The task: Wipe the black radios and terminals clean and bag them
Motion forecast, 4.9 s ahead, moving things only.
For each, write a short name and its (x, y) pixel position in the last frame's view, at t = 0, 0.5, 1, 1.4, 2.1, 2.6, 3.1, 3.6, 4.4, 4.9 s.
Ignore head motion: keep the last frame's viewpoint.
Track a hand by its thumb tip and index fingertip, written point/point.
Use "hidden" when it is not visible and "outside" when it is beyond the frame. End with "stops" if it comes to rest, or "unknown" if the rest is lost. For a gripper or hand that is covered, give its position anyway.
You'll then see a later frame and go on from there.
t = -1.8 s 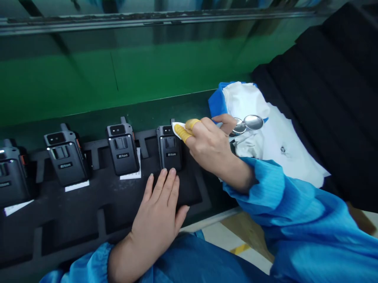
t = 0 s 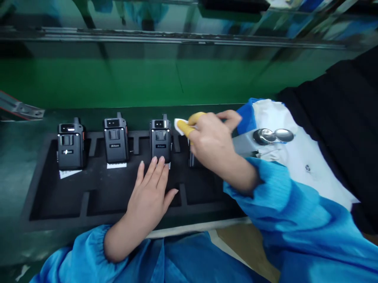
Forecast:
white cleaning wipe: (179, 126) (156, 125) (155, 121) (180, 125) (165, 135) (105, 124) (111, 120) (106, 147) (60, 133) (59, 127)
left hand: (173, 185)/(168, 165) (171, 184)/(168, 165) (171, 183)/(168, 166) (170, 184)/(169, 165) (168, 187)/(167, 167) (138, 186)/(125, 163) (134, 183)/(125, 163) (133, 183)/(125, 163) (88, 185)/(78, 168) (87, 183)/(79, 168)
right hand: (186, 129)/(181, 132) (167, 129)/(165, 133) (164, 123)/(162, 128) (190, 128)/(184, 135) (178, 138)/(173, 141) (115, 125)/(122, 128) (120, 125)/(125, 131) (117, 152)/(122, 153) (72, 132)/(85, 138) (72, 130)/(83, 139)

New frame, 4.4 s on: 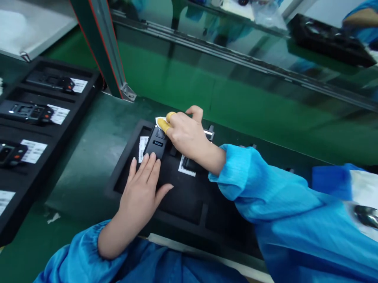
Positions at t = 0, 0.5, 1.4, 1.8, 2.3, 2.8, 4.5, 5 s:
black handheld radio: (283, 182) (283, 182) (283, 182) (283, 182) (283, 182) (283, 182) (273, 176) (284, 183)
black handheld radio: (157, 141) (157, 141) (157, 141) (157, 141) (157, 141) (160, 135) (154, 129) (153, 130)
white cleaning wipe: (160, 123) (164, 119) (162, 145) (207, 147) (348, 224) (314, 224) (323, 228) (323, 228)
left hand: (167, 181)/(160, 160) (166, 179)/(161, 161) (166, 179)/(160, 160) (165, 179)/(159, 160) (165, 171)/(150, 145) (176, 159)/(152, 130) (157, 148)/(149, 128) (209, 175)/(198, 137)
right hand: (167, 125)/(167, 133) (169, 123)/(166, 132) (166, 150)/(168, 157) (204, 153)/(193, 157) (377, 254)/(374, 243) (345, 251)/(335, 234) (285, 208)/(292, 191) (229, 188)/(256, 170)

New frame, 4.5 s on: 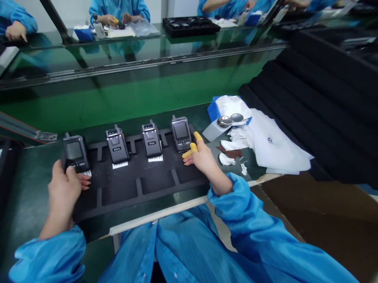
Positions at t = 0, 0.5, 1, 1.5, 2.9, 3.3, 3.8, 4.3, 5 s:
black handheld radio: (151, 140) (151, 140) (144, 136) (150, 138) (146, 139) stops
folded white cleaning wipe: (227, 160) (227, 160) (227, 160) (227, 160) hidden (214, 121) (179, 139) (184, 127) (182, 138)
left hand: (77, 165)/(69, 155) (128, 160)/(102, 141) (113, 147)/(108, 143) (110, 155)/(118, 155) (189, 179)/(187, 171) (208, 178)/(199, 159) (211, 175)/(193, 154) (210, 175)/(196, 155) (202, 171)/(192, 155)
right hand: (190, 149)/(194, 135) (149, 159)/(161, 137) (152, 140)/(152, 139) (158, 148)/(155, 148) unknown

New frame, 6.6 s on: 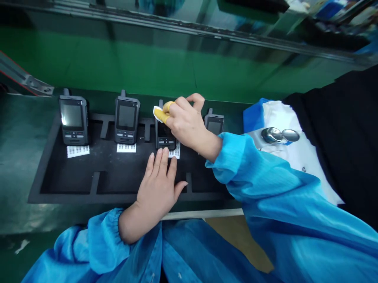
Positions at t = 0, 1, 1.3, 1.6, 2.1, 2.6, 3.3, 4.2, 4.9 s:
folded white cleaning wipe: (158, 113) (159, 135) (147, 131) (128, 113) (121, 134) (137, 110) (117, 109) (130, 134) (79, 129)
left hand: (183, 179)/(175, 157) (159, 184)/(155, 166) (135, 169)/(133, 154) (137, 165)/(134, 147) (139, 166)/(135, 148) (138, 166)/(134, 147) (138, 166)/(133, 148) (128, 164)/(130, 151) (85, 163)/(88, 147)
right hand: (164, 117)/(160, 121) (164, 139)/(159, 140) (153, 134)/(147, 135) (130, 121)/(132, 125) (122, 135)/(126, 137) (143, 114)/(141, 119) (118, 115)/(124, 120) (134, 140)/(133, 140) (78, 130)/(89, 132)

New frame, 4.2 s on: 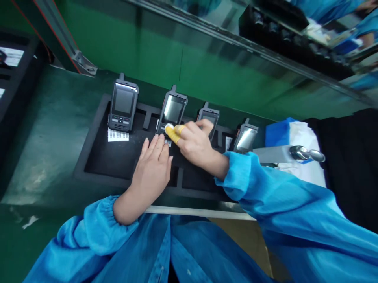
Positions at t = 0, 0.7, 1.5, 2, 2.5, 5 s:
folded white cleaning wipe: (169, 128) (123, 115) (129, 92) (121, 88) (117, 102) (260, 149)
left hand: (169, 157)/(168, 145) (126, 149)/(127, 134) (130, 150)/(127, 134) (129, 149)/(128, 135) (109, 152)/(118, 145) (118, 153)/(129, 146)
right hand: (174, 134)/(168, 134) (126, 115)/(129, 119) (134, 96)/(134, 104) (128, 94)/(126, 101) (121, 105)/(124, 113) (279, 159)/(255, 148)

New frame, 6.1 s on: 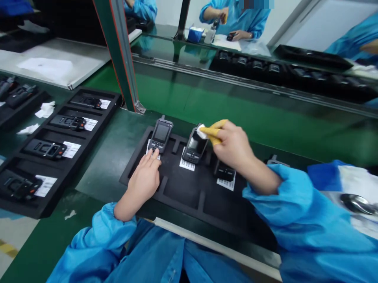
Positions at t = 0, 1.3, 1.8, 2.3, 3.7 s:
folded white cleaning wipe: (201, 131) (235, 147) (252, 170) (319, 175) (325, 240)
left hand: (152, 168)/(160, 165) (212, 195)/(220, 196) (212, 196)/(219, 196) (221, 197)/(226, 202) (160, 173)/(158, 160)
right hand: (209, 134)/(198, 132) (247, 152)/(232, 150) (267, 178)/(247, 174) (337, 185)/(313, 170) (341, 262)/(328, 252)

